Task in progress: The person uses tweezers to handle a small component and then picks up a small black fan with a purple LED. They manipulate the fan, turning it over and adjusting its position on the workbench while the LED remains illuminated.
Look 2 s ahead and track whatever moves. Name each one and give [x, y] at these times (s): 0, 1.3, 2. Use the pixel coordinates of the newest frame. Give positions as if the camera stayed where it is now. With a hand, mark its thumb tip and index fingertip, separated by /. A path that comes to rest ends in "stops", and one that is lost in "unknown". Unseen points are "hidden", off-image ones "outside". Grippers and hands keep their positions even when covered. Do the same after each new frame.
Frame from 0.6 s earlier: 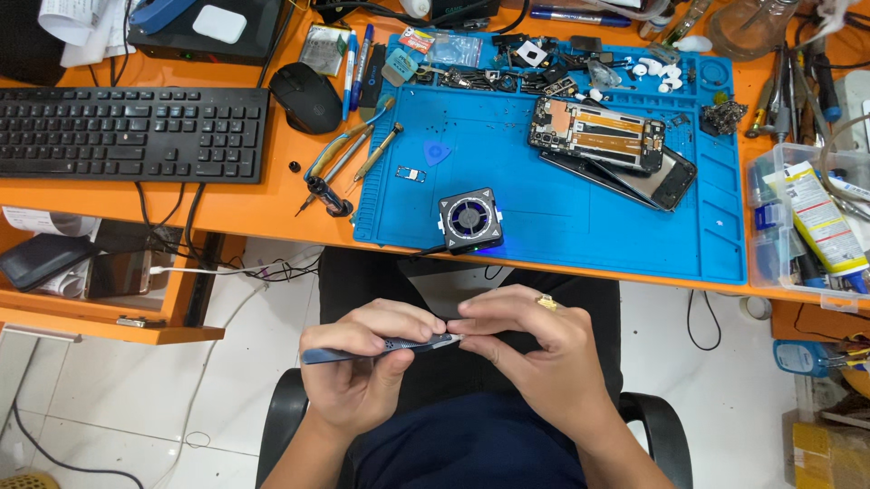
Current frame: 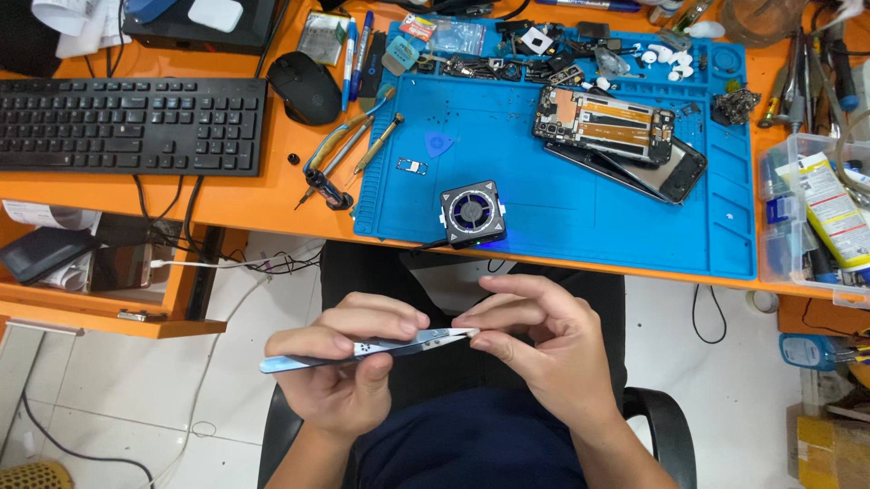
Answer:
metal tweezers with white tips: [370, 349] [343, 343] [366, 317]
left hand: [379, 355]/[344, 348] [324, 335]/[325, 326] [371, 296]/[381, 301]
right hand: [466, 338]/[478, 283] [464, 348]/[466, 295] [433, 95]/[414, 85]

